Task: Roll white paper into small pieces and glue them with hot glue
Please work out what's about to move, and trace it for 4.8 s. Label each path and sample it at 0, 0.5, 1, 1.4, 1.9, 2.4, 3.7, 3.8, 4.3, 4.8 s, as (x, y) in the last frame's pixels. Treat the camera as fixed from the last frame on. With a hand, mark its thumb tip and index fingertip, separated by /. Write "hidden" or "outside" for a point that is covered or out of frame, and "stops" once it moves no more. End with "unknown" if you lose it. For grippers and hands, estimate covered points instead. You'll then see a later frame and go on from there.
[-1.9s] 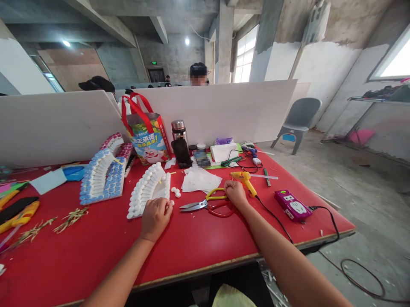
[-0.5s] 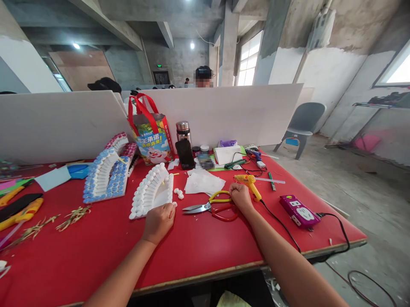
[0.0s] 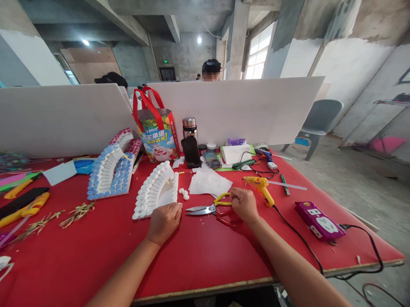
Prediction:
white tissue paper sheet: (214, 183) (214, 183) (211, 176) (207, 177) (227, 162) (199, 193) (208, 191) (207, 192) (206, 192) (207, 196)
left hand: (179, 205)/(174, 218) (181, 202)/(176, 217) (193, 189)/(186, 202) (192, 189)/(185, 202) (195, 188)/(193, 188) (191, 182)/(189, 175) (190, 184)/(194, 183) (190, 184)/(194, 183) (190, 184)/(194, 183) (195, 185)/(199, 185)
right hand: (234, 199)/(232, 202) (216, 184)/(214, 186) (205, 194)/(206, 189) (208, 184)/(208, 188) (228, 164)/(229, 168) (199, 184)/(203, 185) (206, 181)/(203, 181) (205, 181)/(203, 180) (206, 181)/(204, 181) (208, 186)/(203, 188)

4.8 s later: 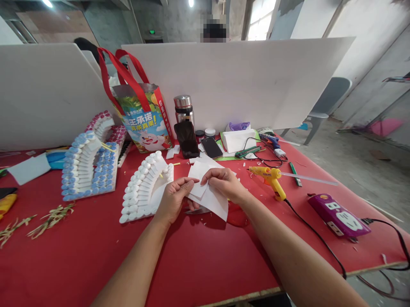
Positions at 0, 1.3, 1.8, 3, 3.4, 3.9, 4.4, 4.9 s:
white tissue paper sheet: (208, 194) (206, 187) (209, 194) (209, 193) (207, 187) (207, 188) (208, 188) (213, 183)
left hand: (194, 182)/(198, 180) (183, 182)/(188, 181) (186, 183)/(193, 181) (191, 181)/(195, 180) (187, 182)/(193, 177) (191, 178)/(197, 177) (193, 180)/(196, 177) (192, 181)/(194, 179)
right hand: (210, 182)/(204, 184) (212, 179)/(209, 177) (206, 174)/(203, 173) (202, 186)/(198, 181) (210, 181)/(205, 178) (213, 184)/(202, 183) (214, 183)/(204, 181) (228, 170)/(219, 171)

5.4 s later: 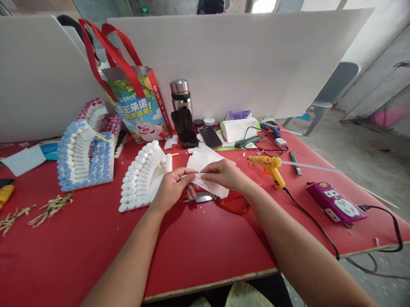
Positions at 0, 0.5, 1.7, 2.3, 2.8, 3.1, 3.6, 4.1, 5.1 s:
white tissue paper sheet: (213, 185) (204, 180) (227, 195) (228, 194) (226, 199) (225, 191) (204, 180) (227, 198) (222, 200)
left hand: (197, 175)/(198, 173) (193, 171)/(194, 173) (199, 179)/(197, 180) (200, 179)/(199, 178) (197, 181)/(202, 183) (199, 176)/(199, 177) (200, 181)/(198, 189) (199, 182)/(196, 190) (197, 176)/(194, 188)
right hand: (203, 177)/(201, 180) (201, 175)/(199, 175) (199, 181)/(204, 184) (203, 178)/(208, 179) (203, 179)/(209, 179) (205, 173)/(207, 178) (205, 181)/(210, 185) (203, 178)/(207, 183) (202, 177)/(204, 182)

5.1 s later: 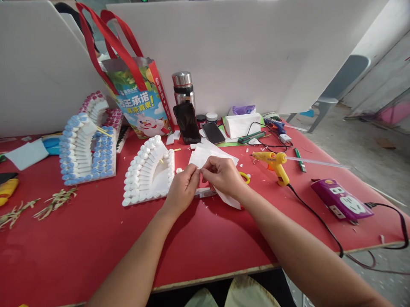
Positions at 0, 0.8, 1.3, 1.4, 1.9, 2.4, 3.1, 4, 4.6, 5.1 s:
white tissue paper sheet: (225, 195) (219, 197) (218, 193) (219, 191) (223, 183) (219, 181) (218, 183) (220, 184) (215, 184) (216, 183)
left hand: (200, 171)/(197, 183) (197, 176)/(199, 169) (192, 180)/(197, 168) (192, 180)/(197, 168) (197, 172)/(204, 162) (201, 168)/(208, 165) (202, 165)/(206, 166) (199, 166)/(203, 168) stops
right hand: (205, 172)/(207, 177) (204, 173)/(204, 175) (201, 173)/(205, 176) (201, 174)/(205, 176) (206, 165)/(210, 167) (203, 164)/(206, 168) (205, 163)/(208, 167) (201, 164)/(207, 167) (202, 168)/(204, 170) (201, 164)/(205, 167)

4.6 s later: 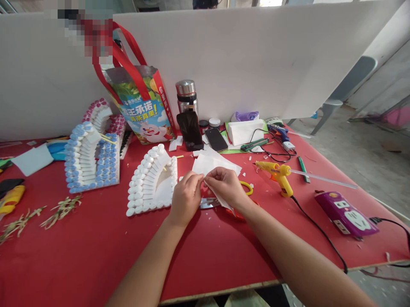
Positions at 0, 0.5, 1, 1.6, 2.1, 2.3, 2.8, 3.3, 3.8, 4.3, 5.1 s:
white tissue paper sheet: (220, 196) (221, 196) (207, 179) (221, 196) (223, 197) (222, 198) (217, 206) (224, 201) (225, 198) (222, 199) (221, 193)
right hand: (206, 180)/(208, 182) (206, 176)/(209, 179) (206, 178)/(207, 180) (212, 169)/(208, 178) (206, 179)/(209, 182) (203, 179)/(208, 181) (206, 181)/(208, 184) (208, 181)/(210, 184) (208, 179)/(211, 182) (207, 180)/(207, 184) (217, 162)/(212, 175)

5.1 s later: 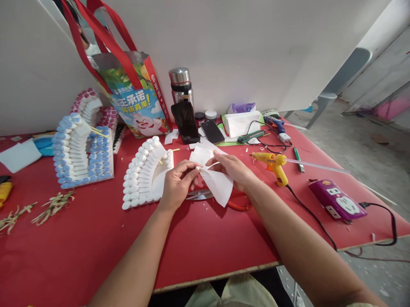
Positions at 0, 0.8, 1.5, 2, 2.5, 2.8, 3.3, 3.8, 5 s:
white tissue paper sheet: (217, 183) (216, 181) (210, 189) (213, 186) (213, 183) (213, 184) (215, 184) (210, 176) (216, 179)
right hand: (212, 152)/(208, 166) (201, 170)/(202, 168) (202, 173)/(204, 176) (204, 172)/(204, 175) (203, 171)/(204, 174) (201, 170)/(204, 173) (201, 173)/(204, 175) (202, 170)/(205, 172) (204, 162)/(202, 172)

